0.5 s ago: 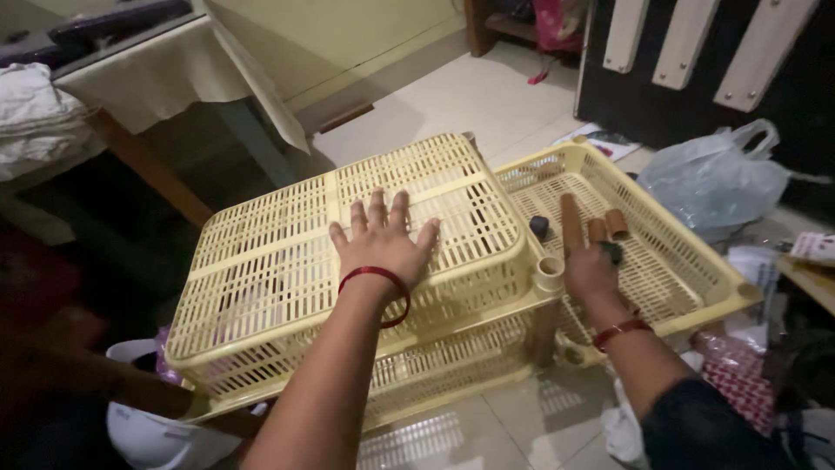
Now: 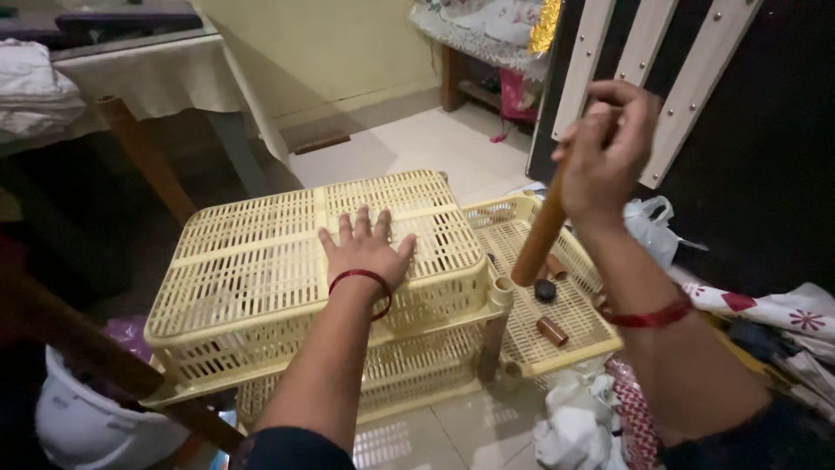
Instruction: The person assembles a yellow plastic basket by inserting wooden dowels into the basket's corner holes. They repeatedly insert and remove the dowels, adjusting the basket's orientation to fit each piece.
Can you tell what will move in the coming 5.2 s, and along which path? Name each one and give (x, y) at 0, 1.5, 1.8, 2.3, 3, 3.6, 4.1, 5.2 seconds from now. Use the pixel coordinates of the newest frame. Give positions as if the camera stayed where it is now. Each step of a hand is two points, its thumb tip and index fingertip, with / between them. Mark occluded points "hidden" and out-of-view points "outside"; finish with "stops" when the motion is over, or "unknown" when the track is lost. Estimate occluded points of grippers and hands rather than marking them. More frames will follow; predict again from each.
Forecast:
long brown dowel tube: (551, 215) (522, 218) (505, 219) (495, 155) (501, 228) (499, 230) (492, 226) (502, 240)
left hand: (412, 237)/(384, 208) (405, 238)/(379, 210) (405, 240)/(378, 210) (401, 243)/(375, 212) (401, 238)/(372, 207) (403, 239)/(374, 210) (397, 236)/(369, 208) (399, 305)/(367, 243)
right hand: (595, 102)/(596, 91) (518, 115)/(513, 135) (480, 129)/(485, 146) (486, 127)/(503, 136) (470, 141)/(479, 159) (466, 171)/(487, 189) (466, 159)/(479, 175) (494, 163)/(494, 177)

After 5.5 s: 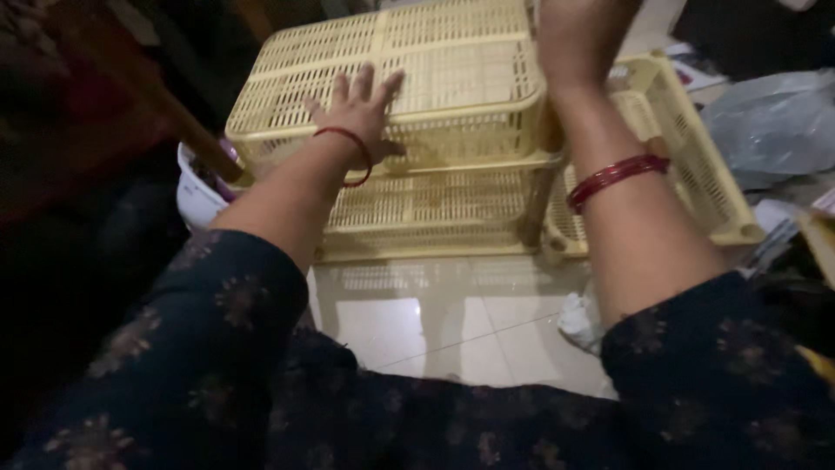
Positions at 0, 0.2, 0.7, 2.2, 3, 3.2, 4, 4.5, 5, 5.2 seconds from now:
yellow plastic two-tier basket rack: (398, 124) (398, 124) (399, 131) (409, 56) (421, 14) (423, 36) (404, 87) (380, 95) outside (597, 47)
long brown dowel tube: (552, 111) outside (580, 6) (555, 21) (414, 7) (373, 15) (344, 90) (279, 16) outside outside
left hand: (408, 151)/(403, 70) (415, 158)/(409, 76) (409, 159)/(402, 78) (415, 92)/(430, 7) (404, 27)/outside (397, 38)/(396, 11) (312, 35)/(363, 50) outside outside outside
right hand: outside outside outside outside outside (337, 2)/outside (500, 136)/(524, 50) (508, 158)/(527, 104) (689, 106)/(754, 14) (762, 121)/(799, 76)

